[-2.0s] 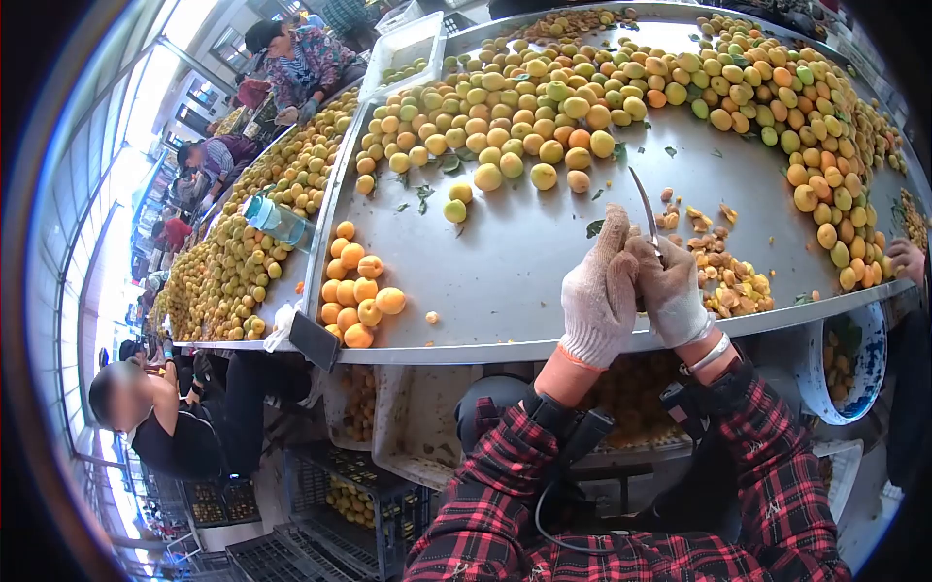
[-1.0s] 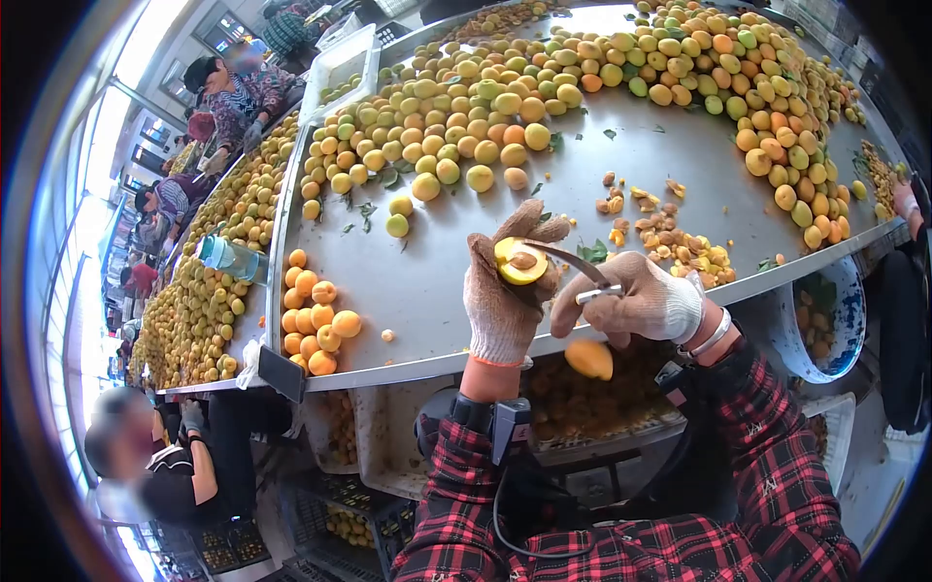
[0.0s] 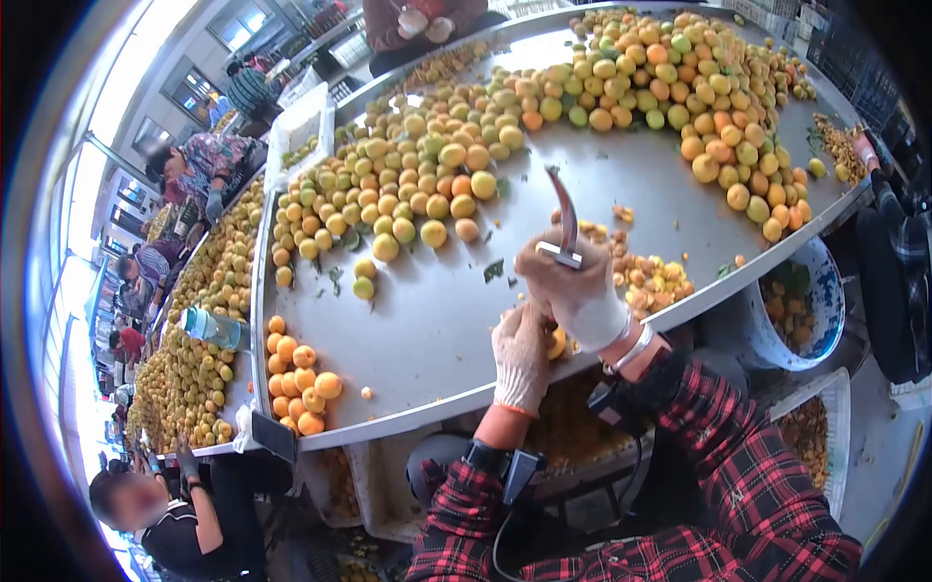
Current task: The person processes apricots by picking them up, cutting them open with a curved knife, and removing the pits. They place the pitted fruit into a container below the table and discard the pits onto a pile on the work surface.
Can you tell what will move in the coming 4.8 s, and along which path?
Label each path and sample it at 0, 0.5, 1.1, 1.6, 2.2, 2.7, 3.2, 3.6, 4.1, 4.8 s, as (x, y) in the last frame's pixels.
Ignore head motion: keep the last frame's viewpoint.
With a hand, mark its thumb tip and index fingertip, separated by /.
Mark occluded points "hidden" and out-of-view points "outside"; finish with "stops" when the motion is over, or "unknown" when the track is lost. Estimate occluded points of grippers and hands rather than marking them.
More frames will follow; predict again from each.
curved knife: (564, 250) (582, 229) (550, 298) (619, 220) (499, 339) (556, 244) (567, 231) (576, 241) (565, 250) (549, 269)
orange-yellow apricot: (555, 342) (557, 355) (561, 366) (544, 338) (503, 305) (516, 326) hidden hidden hidden hidden
green apricot: (364, 288) (364, 288) (364, 288) (364, 288) (364, 288) (364, 288) (364, 288) hidden hidden (517, 295)
large yellow apricot: (384, 247) (384, 247) (384, 247) (384, 247) (384, 247) (384, 247) (384, 247) (389, 244) (460, 257) hidden
yellow-green apricot: (433, 233) (433, 233) (433, 233) (433, 233) (433, 233) (433, 233) (433, 233) (433, 233) (485, 241) (509, 248)
left hand: (531, 300)/(550, 317) (556, 329)/(548, 322) (579, 355)/(564, 313) (544, 311)/(553, 308) (488, 300)/(501, 280) (505, 319)/(524, 300) (387, 280)/(359, 267) (392, 264)/(360, 231) (455, 279)/(453, 238) (551, 313)/(509, 238)
right hand: (518, 262)/(522, 260) (542, 240)/(548, 271) (504, 329)/(507, 325) (571, 225)/(554, 237) (514, 337)/(500, 317) (546, 262)/(554, 246) (558, 254)/(567, 235) (570, 255)/(573, 240) (561, 268)/(570, 256) (531, 290)/(538, 294)

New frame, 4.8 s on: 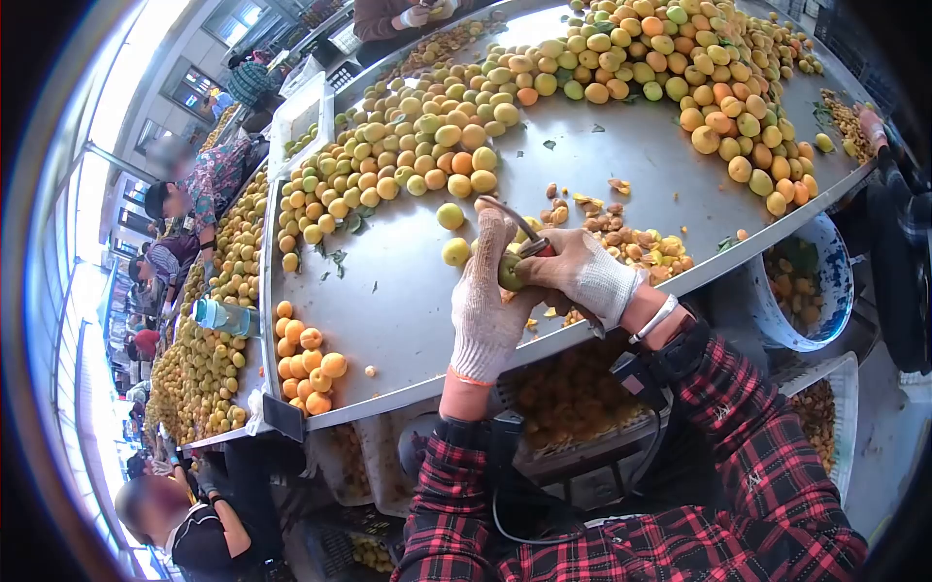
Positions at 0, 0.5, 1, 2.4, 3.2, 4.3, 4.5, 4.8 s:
curved knife: (534, 243) (532, 244) (518, 247) (510, 290) (495, 285) (508, 288) (513, 292) (503, 294)
green apricot: (511, 271) (496, 280) (453, 269) (457, 273) (444, 291) stops
yellow-green apricot: (503, 223) (522, 229) stops
left hand: (538, 287)/(491, 214) (529, 298)/(490, 228) (480, 284)/(459, 233) (476, 272)/(487, 242) (492, 290)/(467, 245) (490, 288)/(473, 240) (498, 297)/(462, 240) (470, 287)/(479, 244)
right hand: (515, 264)/(526, 268) (513, 258)/(515, 271) (513, 254)/(504, 260) (499, 306)/(505, 287) (489, 314)/(495, 296) (499, 308)/(493, 286) (498, 310)/(493, 286) (486, 309)/(494, 290)

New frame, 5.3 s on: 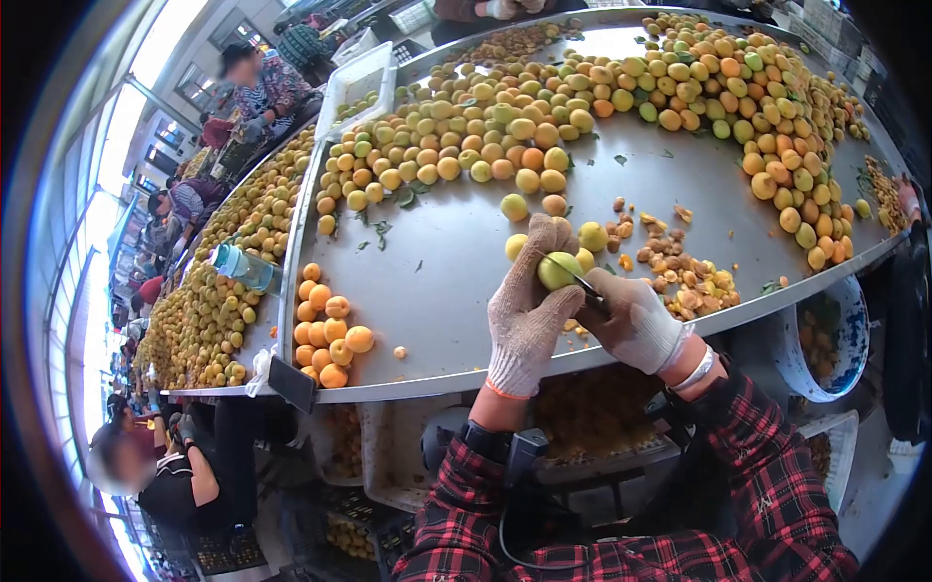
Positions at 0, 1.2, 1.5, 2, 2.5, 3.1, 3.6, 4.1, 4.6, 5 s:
curved knife: (591, 292) (582, 310) (589, 305) (611, 263) (608, 258) (615, 259) (590, 274) (694, 199) (695, 204) (675, 211)
green apricot: (561, 271) (562, 287) (520, 271) (596, 300) (571, 290) (543, 278) (563, 282) (588, 302) (617, 320) (619, 331)
left hand: (575, 287)/(547, 228) (589, 301)/(571, 239) (549, 280)/(504, 217) (624, 316)/(586, 240) (590, 275)/(566, 229) (496, 252)/(554, 240) (535, 261)/(562, 257) (587, 283)/(594, 272) (626, 327)/(616, 288) (629, 332)/(610, 301)
right hand: (571, 310)/(579, 293) (553, 336)/(553, 338) (576, 330)/(578, 316) (590, 278)/(589, 301) (582, 254)/(568, 264) (597, 257)/(584, 285) (569, 300)/(570, 286) (667, 182)/(641, 197) (664, 190)/(643, 200) (645, 213)/(632, 227)

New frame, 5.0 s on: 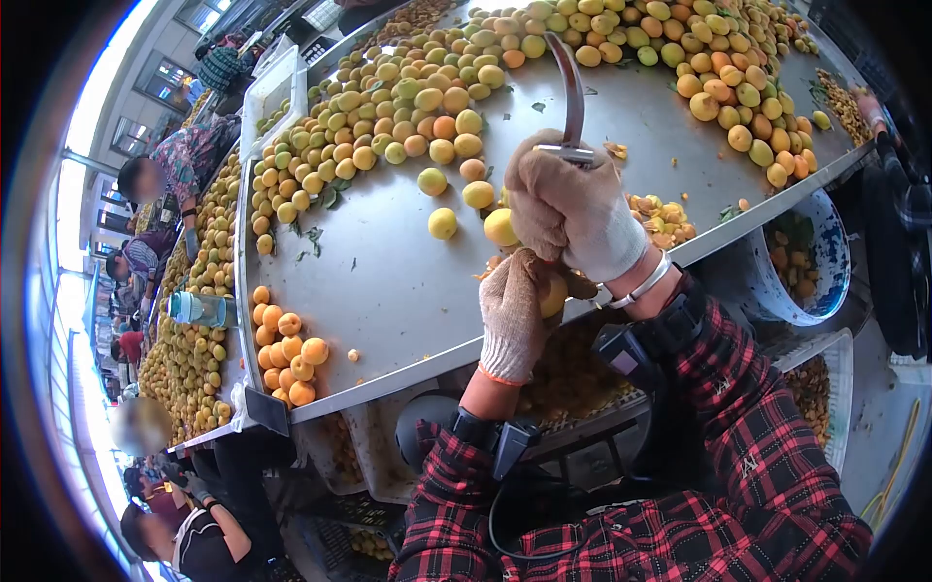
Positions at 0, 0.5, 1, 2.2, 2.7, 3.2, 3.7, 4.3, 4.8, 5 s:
curved knife: (569, 148) (580, 180) (561, 186) (509, 249) (590, 155) (567, 162) (540, 199) (494, 256) (502, 261) (500, 253)
green apricot: (552, 294) (575, 321) (579, 318) (481, 231) (587, 342) hidden hidden hidden hidden hidden
large yellow apricot: (501, 227) (501, 227) (501, 227) (501, 227) (501, 227) (503, 226) (507, 226) (451, 272) (477, 241) (471, 235)
left hand: (564, 292)/(535, 262) (611, 321)/(593, 281) (601, 336)/(588, 279) (484, 247)/(494, 226) (582, 331)/(600, 318) (506, 246)/(475, 204) (510, 233)/(501, 195) (441, 282)/(451, 221) (459, 248)/(454, 210) (454, 234)/(473, 213)
right hand: (530, 160)/(518, 180) (560, 209)/(561, 245) (559, 200)/(550, 246) (492, 254)/(507, 242) (566, 170)/(578, 157) (559, 181)/(555, 172) (546, 209)/(548, 227) (497, 278)/(508, 279) (492, 277)/(495, 274) (494, 275)/(490, 260)

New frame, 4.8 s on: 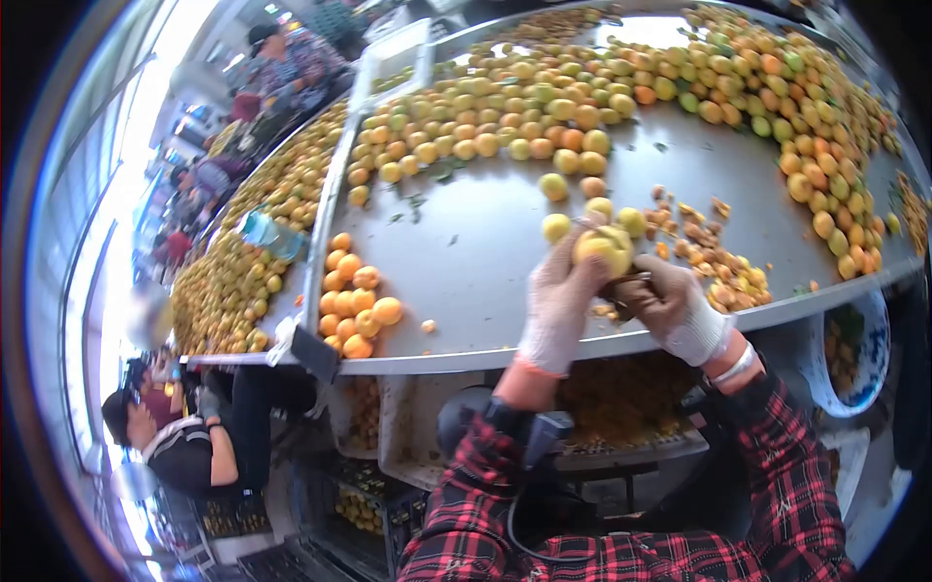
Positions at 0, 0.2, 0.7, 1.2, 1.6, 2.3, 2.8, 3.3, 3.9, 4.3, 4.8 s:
curved knife: (629, 276) (626, 269) (621, 266) (622, 263) (621, 267) (610, 280) (624, 300) (619, 289) (659, 244) (654, 238) (636, 259)
large yellow apricot: (603, 253) (591, 248) (583, 252) (584, 253) (582, 258) (579, 254) (606, 268) (600, 258) (646, 294) (627, 272) (614, 269)
left hand: (595, 254)/(593, 219) (597, 240)/(611, 227) (593, 248)/(612, 234) (606, 266)/(607, 237) (608, 266)/(589, 220) (617, 250)/(599, 227) (626, 287)/(623, 222) (620, 261)/(598, 209) (663, 300)/(637, 217) (652, 272)/(611, 207) (580, 240)/(604, 218)
right hand: (618, 288)/(618, 287) (615, 288)/(615, 273) (606, 287)/(613, 278) (609, 288)/(611, 278) (603, 288)/(610, 278) (592, 298)/(593, 279) (599, 324)/(597, 333) (603, 313)/(607, 307) (642, 253)/(625, 248) (633, 228)/(615, 244) (599, 253)/(618, 258)

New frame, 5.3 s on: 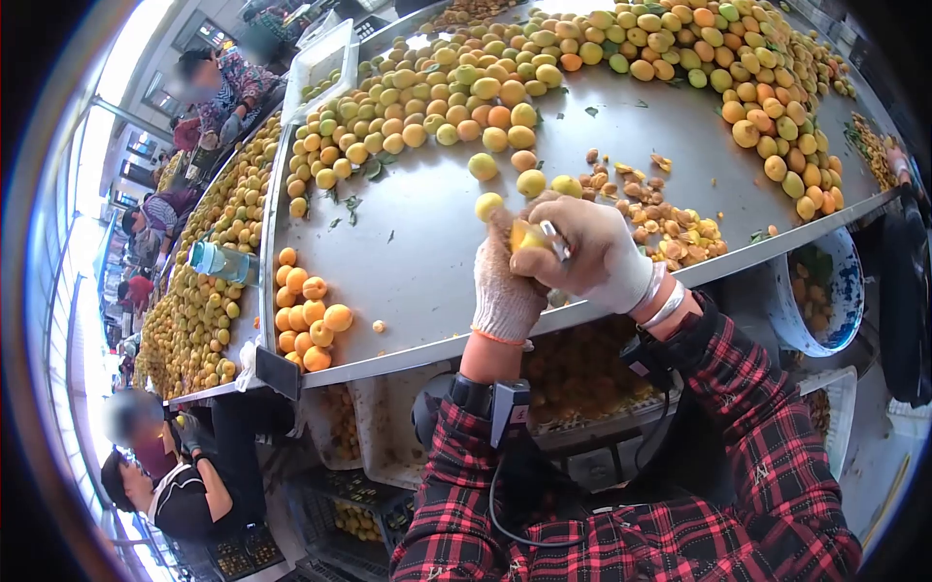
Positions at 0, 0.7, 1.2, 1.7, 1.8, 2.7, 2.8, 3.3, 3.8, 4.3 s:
curved knife: (552, 240) (654, 166) (620, 166) (660, 142) (650, 155) (649, 142) (648, 149) (645, 204) (664, 152) (574, 215)
large yellow apricot: (527, 239) (598, 200) (541, 247) (595, 271) (597, 273) (602, 288) (598, 286) (617, 323) (590, 260) (548, 223)
left hand: (543, 221)/(544, 207) (536, 308)/(582, 286) (516, 222)/(542, 202) (574, 232)/(598, 239) (580, 234)/(602, 245) (581, 251)/(598, 251) (577, 249)/(594, 247) (634, 323)/(631, 279) (563, 234)/(583, 233) (532, 230)/(530, 197)
right hand: (526, 254)/(537, 223) (640, 181)/(591, 168) (583, 172)/(566, 163) (609, 133)/(599, 133) (596, 152)/(588, 144) (608, 143)/(596, 159) (604, 144)/(591, 159) (594, 248)/(586, 245) (617, 147)/(611, 160) (541, 236)/(550, 218)

